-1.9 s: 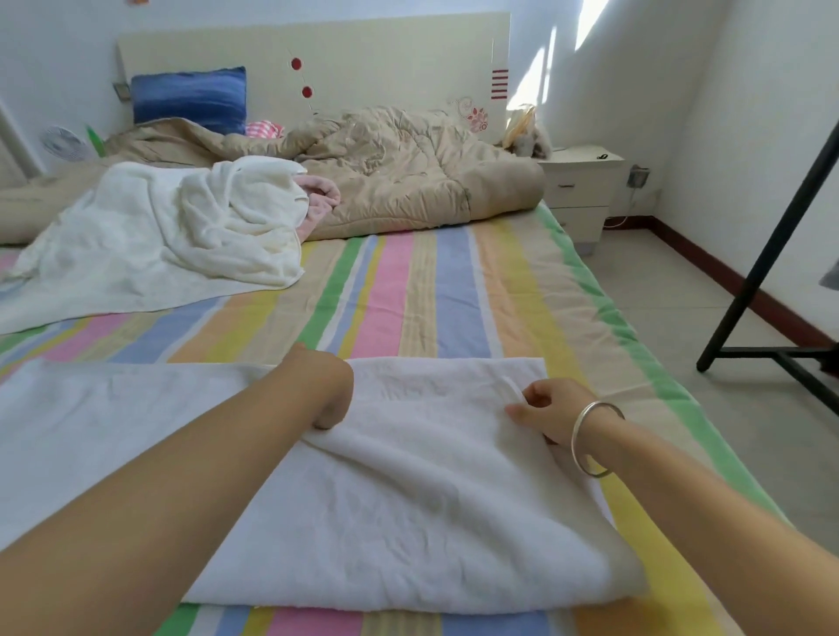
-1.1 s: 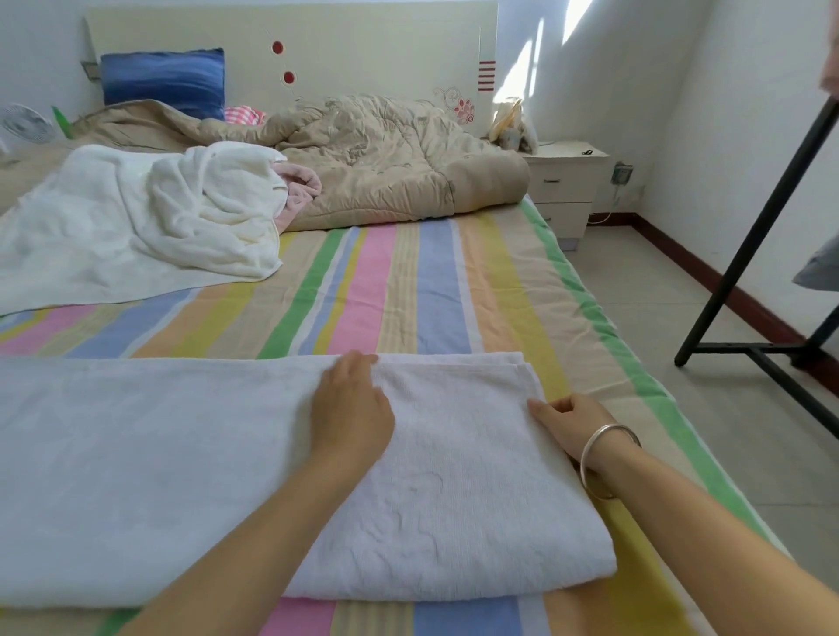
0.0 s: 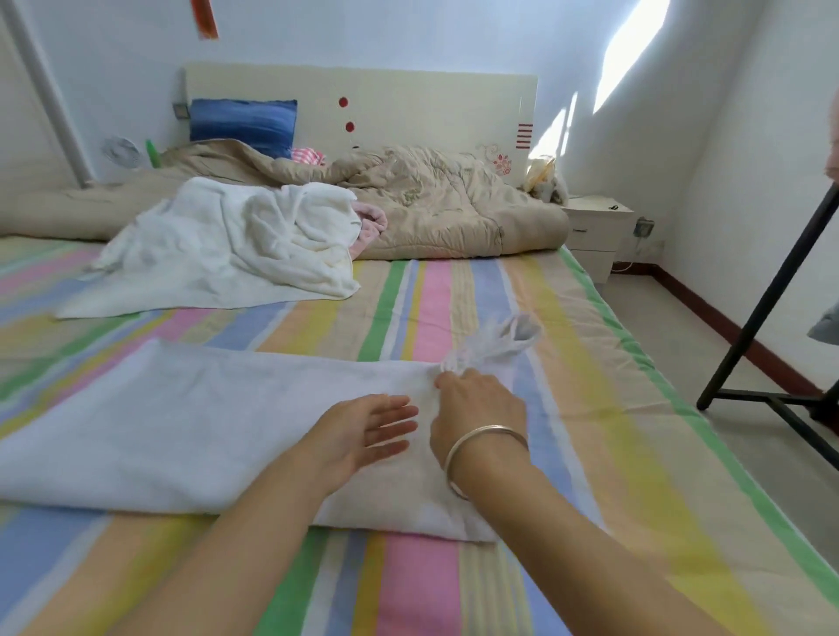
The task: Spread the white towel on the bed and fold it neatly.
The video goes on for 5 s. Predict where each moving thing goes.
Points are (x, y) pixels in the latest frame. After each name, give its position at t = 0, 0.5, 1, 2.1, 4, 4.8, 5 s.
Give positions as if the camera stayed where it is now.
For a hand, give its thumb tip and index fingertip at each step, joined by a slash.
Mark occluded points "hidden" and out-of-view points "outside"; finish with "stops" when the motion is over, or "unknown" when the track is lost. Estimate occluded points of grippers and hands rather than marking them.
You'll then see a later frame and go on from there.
white terry towel: (269, 426) (238, 402) (225, 428) (212, 436) (305, 422) (346, 411) (350, 421)
left hand: (390, 401)/(407, 408) (347, 378)/(352, 392) (309, 377)/(297, 361) (320, 417)/(317, 385) (359, 320)/(357, 318) (289, 382)/(283, 359) (281, 400)/(267, 395)
right hand: (449, 398)/(437, 374) (300, 417)/(296, 417) (330, 393)/(330, 363) (361, 387)/(380, 356) (404, 361)/(385, 374) (414, 395)/(406, 392) (422, 400)/(443, 391)

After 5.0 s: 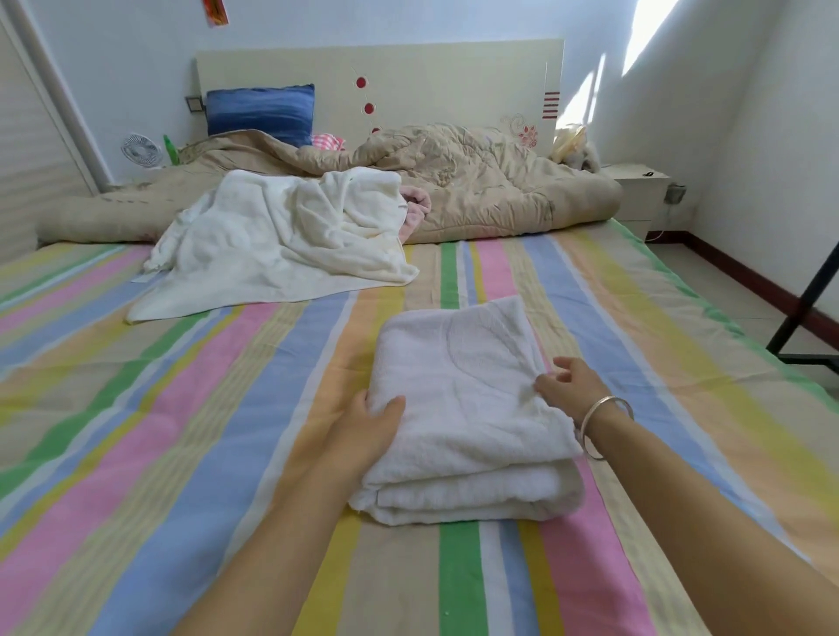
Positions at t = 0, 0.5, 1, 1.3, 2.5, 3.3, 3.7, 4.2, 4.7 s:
white terry towel: (465, 407) (452, 424) (440, 477) (440, 477) outside hidden hidden hidden hidden
left hand: (401, 389)/(374, 385) (385, 379)/(376, 334) (412, 437)/(379, 397) (408, 462)/(377, 418) outside unknown
right hand: (536, 382)/(549, 372) (475, 480)/(484, 468) (444, 387)/(445, 376) (476, 415)/(499, 387) outside/(86, 603) unknown

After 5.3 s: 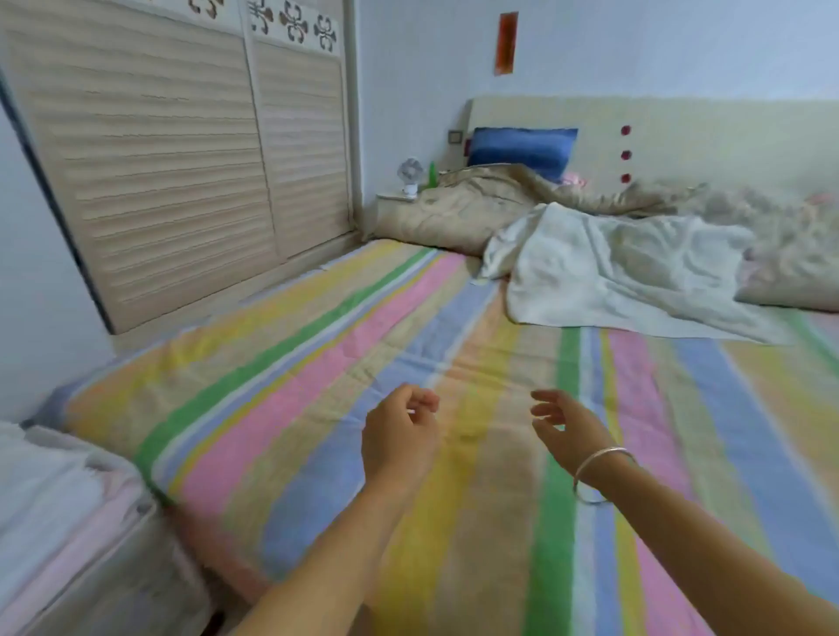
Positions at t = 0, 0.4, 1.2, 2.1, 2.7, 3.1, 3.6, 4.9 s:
cream-white plush towel: (616, 273) (616, 273) (631, 283) (676, 326) (738, 447) (758, 444) (728, 427) outside
left hand: (419, 412)/(440, 409) (565, 372)/(576, 366) (584, 321)/(579, 326) (599, 417)/(576, 426) (674, 515)/(636, 503) outside outside outside
right hand: (535, 426)/(532, 400) (676, 401)/(670, 378) (677, 343)/(673, 337) (741, 419)/(733, 422) outside outside outside outside

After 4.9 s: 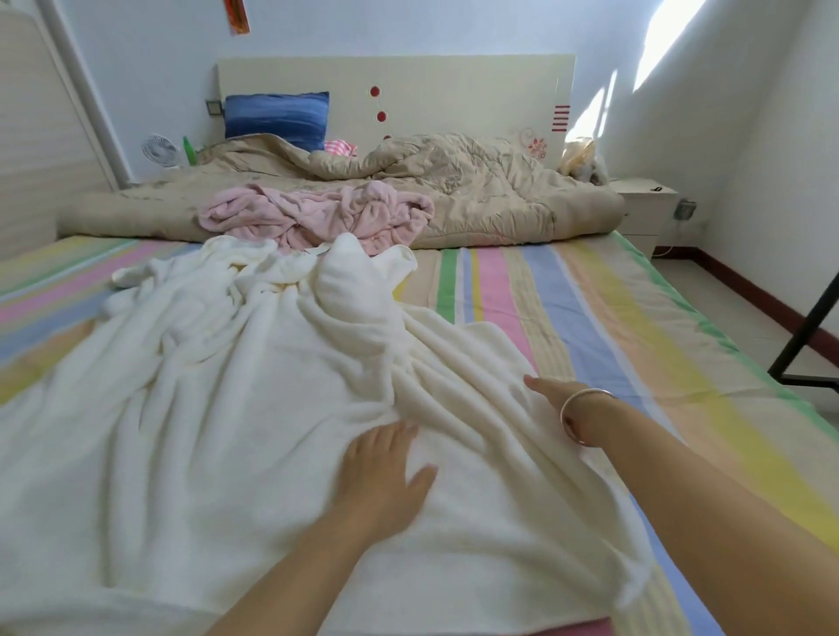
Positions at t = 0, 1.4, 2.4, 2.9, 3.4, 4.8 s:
cream-white plush towel: (288, 420) (328, 488) (360, 601) (370, 536) (466, 464) (557, 479)
left hand: (435, 454)/(412, 416) outside/(464, 616) outside (568, 572)/(574, 578) (630, 418)/(635, 414) (650, 379)/(639, 371)
right hand: (522, 374)/(542, 392) outside/(812, 534) outside outside (704, 463)/(705, 480) outside

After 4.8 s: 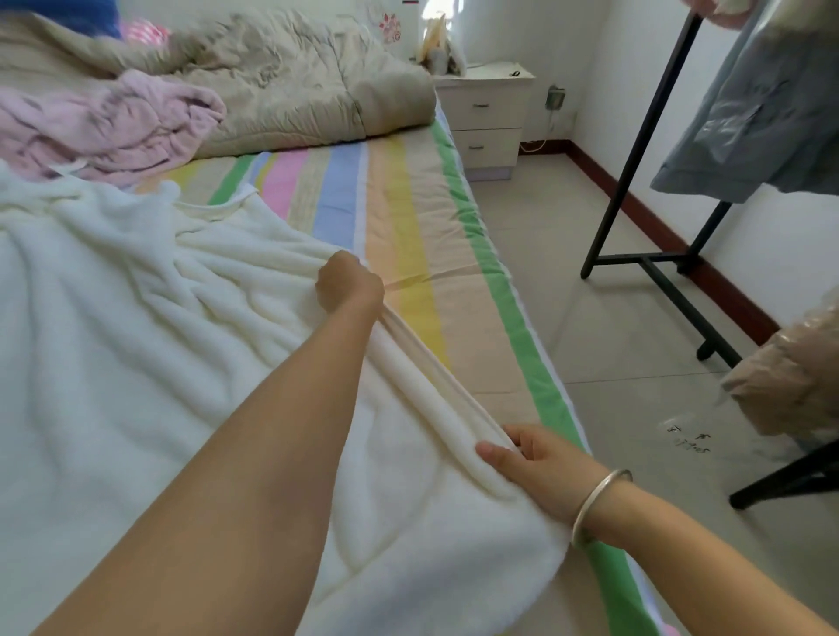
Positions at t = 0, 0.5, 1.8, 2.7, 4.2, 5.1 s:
cream-white plush towel: (197, 380) (296, 368) (177, 481) (216, 316) (351, 247) (343, 258)
left hand: (356, 270)/(355, 264) (532, 302)/(518, 272) outside (327, 264)/(336, 261) (360, 171)/(354, 169) (326, 168)/(315, 160)
right hand: (472, 441)/(474, 463) (591, 490)/(581, 519) (620, 541)/(646, 603) (427, 274)/(426, 262) (445, 161)/(453, 174) (452, 148)/(457, 143)

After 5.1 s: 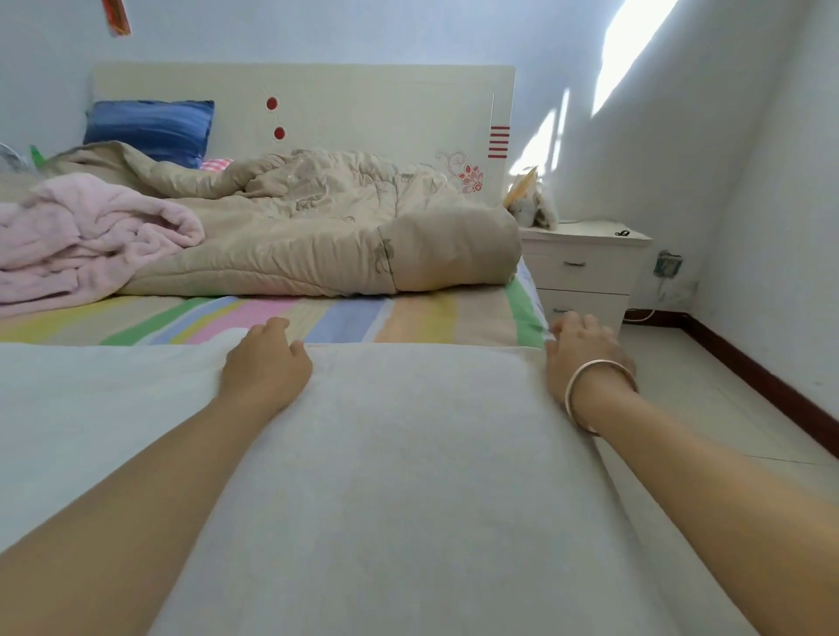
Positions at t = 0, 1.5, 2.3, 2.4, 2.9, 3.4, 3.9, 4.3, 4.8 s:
cream-white plush towel: (328, 472) (191, 593) (191, 593) (191, 593) (191, 593) hidden hidden hidden hidden

